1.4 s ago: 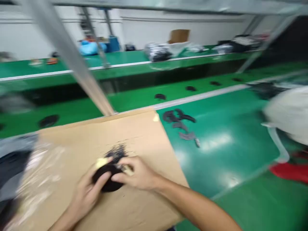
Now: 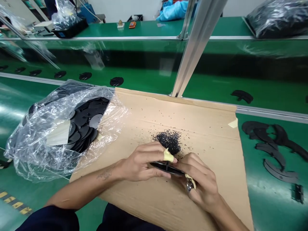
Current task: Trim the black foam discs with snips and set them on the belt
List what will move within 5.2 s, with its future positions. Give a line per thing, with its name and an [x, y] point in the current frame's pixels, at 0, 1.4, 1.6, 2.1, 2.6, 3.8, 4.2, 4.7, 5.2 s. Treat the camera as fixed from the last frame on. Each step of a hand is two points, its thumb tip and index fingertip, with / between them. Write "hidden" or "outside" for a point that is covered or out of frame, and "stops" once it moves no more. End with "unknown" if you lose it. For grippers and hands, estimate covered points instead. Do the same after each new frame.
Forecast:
yellow-handled snips: [191, 184] [186, 178] [192, 173] [184, 163] [184, 164] [200, 172] [185, 165] [181, 168] [183, 158]
black foam disc with curved piece: [167, 169] [162, 180] [169, 162] [171, 163] [174, 164] [179, 165] [184, 173] [188, 176] [179, 167]
left hand: [174, 177]/[182, 163] [170, 171]/[171, 173] [169, 169]/[179, 162] [168, 162]/[174, 156] [170, 163]/[174, 158] [161, 155]/[173, 153] [166, 162]/[179, 159] [166, 164]/[179, 161] [164, 160]/[172, 157]
right hand: [180, 171]/[170, 167] [172, 172]/[172, 176] [178, 164]/[176, 166] [182, 158]/[176, 154] [186, 158]/[179, 159] [186, 162]/[181, 160] [181, 159]/[175, 156] [184, 159]/[178, 163] [191, 155]/[182, 147]

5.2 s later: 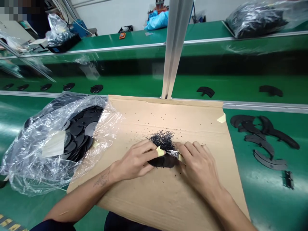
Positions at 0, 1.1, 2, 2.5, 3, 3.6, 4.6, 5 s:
yellow-handled snips: [176, 155] [190, 153] [216, 145] [211, 145] [213, 151] [185, 152] [180, 152] [193, 157]
black foam disc with curved piece: [162, 160] [139, 89] [124, 89] stops
left hand: [157, 159]/[163, 155] [139, 87]/[140, 87] [182, 148]/[182, 148] [190, 156]/[189, 151] [196, 146]/[195, 147] [184, 147]/[183, 150] [190, 106]/[188, 108] [204, 93]/[201, 90]
right hand: [183, 151]/[174, 145] [184, 147]/[181, 143] [220, 130]/[198, 124] [218, 131]/[196, 124] [218, 141]/[197, 141] [180, 148]/[185, 147] [186, 153]/[182, 149] [200, 152]/[191, 143]

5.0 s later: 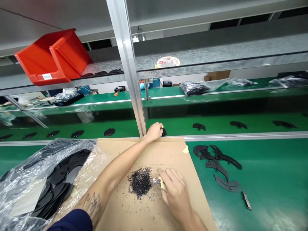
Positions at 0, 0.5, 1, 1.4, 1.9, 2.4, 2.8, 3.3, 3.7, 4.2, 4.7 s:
yellow-handled snips: [160, 183] [151, 186] [154, 180] [156, 176] [151, 183] [149, 184] [149, 186] [147, 190] [148, 197] [147, 199] [149, 190]
curved black piece: [164, 132] [116, 178] [117, 181] [119, 183] [119, 185] [111, 180] [114, 177] [112, 176] [110, 177] [109, 178] [111, 175]
black foam disc: hidden hidden hidden hidden [135, 188] [131, 189] [132, 187] [130, 188] [128, 191] [127, 194] [129, 189]
left hand: [165, 130]/[164, 128] [123, 176]/[125, 176] [66, 174]/[64, 180] [114, 179]/[114, 180] [136, 190]/[140, 177] [129, 185]/[133, 170] [131, 185]/[134, 170] [131, 187]/[135, 175] [130, 195]/[134, 182] [129, 191]/[132, 183] [129, 199]/[135, 180]
right hand: [165, 177]/[156, 170] [148, 183]/[141, 180] unknown

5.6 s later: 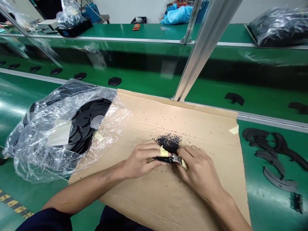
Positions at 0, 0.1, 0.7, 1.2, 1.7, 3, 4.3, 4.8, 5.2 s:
yellow-handled snips: [179, 160] [179, 162] [179, 158] [191, 166] [195, 168] [182, 159] [194, 161] [180, 168] [185, 166]
curved black piece: [165, 159] [166, 161] [163, 161] [167, 155] [170, 157] [172, 165] [159, 88] [146, 87] [146, 87]
black foam disc: [163, 160] [164, 162] [161, 162] [165, 156] [168, 158] [171, 167] [158, 90] [146, 89] [146, 89]
curved black piece: [234, 98] [234, 98] [234, 98] [234, 98] [234, 98] [234, 98] [234, 98] [234, 98] [230, 104]
left hand: [168, 162]/[173, 155] [168, 163]/[174, 156] [166, 162]/[174, 156] [166, 154]/[165, 147] [164, 156]/[173, 153] [170, 167]/[177, 160] [161, 85]/[160, 84] [200, 112]/[191, 112] [229, 104]/[225, 101]
right hand: [180, 157]/[178, 159] [180, 156]/[179, 161] [191, 154]/[184, 157] [180, 158]/[179, 153] [186, 162]/[182, 161] [192, 156]/[184, 157] [192, 156]/[188, 146] [181, 169]/[178, 157] [191, 167]/[181, 156]

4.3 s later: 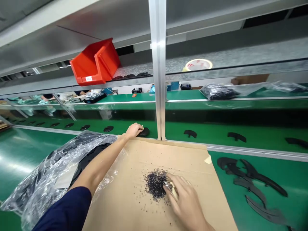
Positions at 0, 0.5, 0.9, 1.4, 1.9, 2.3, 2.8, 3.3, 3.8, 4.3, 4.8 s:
yellow-handled snips: [172, 189] [163, 200] [166, 196] [179, 188] [171, 186] [177, 185] [174, 188] [173, 188] [171, 191] [167, 205] [166, 206]
curved black piece: [144, 132] [135, 132] stops
black foam disc: [143, 133] [134, 133] stops
curved black piece: [191, 133] [191, 133] [191, 139] [159, 180] [155, 178] [161, 180] [160, 189] [154, 189] [153, 190] [148, 189] [145, 187]
black foam disc: hidden hidden hidden hidden [101, 149] [101, 148] [155, 181] [153, 185] [153, 187] [148, 193] [147, 193]
left hand: [145, 129]/[144, 129] [173, 146]/[168, 148] [192, 139]/[190, 137] [159, 182]/[161, 177] [95, 162]/[99, 153] [104, 152]/[104, 153] [157, 181]/[160, 163] [153, 176]/[153, 172] [152, 180]/[157, 174] [153, 195]/[155, 182] [149, 192]/[154, 183]
right hand: [170, 183]/[165, 174] [165, 202]/[160, 188] [172, 197]/[162, 186] [177, 184]/[169, 178] [162, 180]/[163, 176] [165, 176]/[167, 177] [161, 180]/[164, 183] [159, 183]/[163, 186] [156, 187]/[158, 188] [159, 197]/[153, 195] [161, 199]/[150, 192]

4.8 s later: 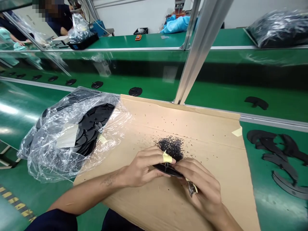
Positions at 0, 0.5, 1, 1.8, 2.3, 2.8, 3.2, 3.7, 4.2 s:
yellow-handled snips: [192, 187] [189, 186] [187, 186] [194, 175] [193, 172] [181, 174] [181, 177] [178, 165] [183, 175]
curved black piece: [169, 169] [168, 169] [169, 170] [167, 165] [165, 166] [167, 172] [168, 177] [167, 172] [167, 163]
black foam disc: [168, 170] [167, 171] [168, 171] [165, 165] [164, 166] [166, 173] [167, 178] [166, 173] [166, 163]
left hand: [172, 172]/[178, 161] [171, 170]/[175, 162] [170, 171]/[176, 165] [170, 172]/[172, 161] [170, 171]/[174, 162] [171, 175]/[176, 168] [172, 179]/[177, 172] [171, 174]/[175, 166] [167, 162]/[168, 156]
right hand: [183, 175]/[172, 169] [181, 174]/[171, 169] [180, 174]/[171, 171] [180, 168]/[175, 163] [183, 166]/[179, 165] [181, 166]/[175, 164] [181, 168]/[177, 173] [189, 162]/[184, 165] [178, 166]/[173, 163]

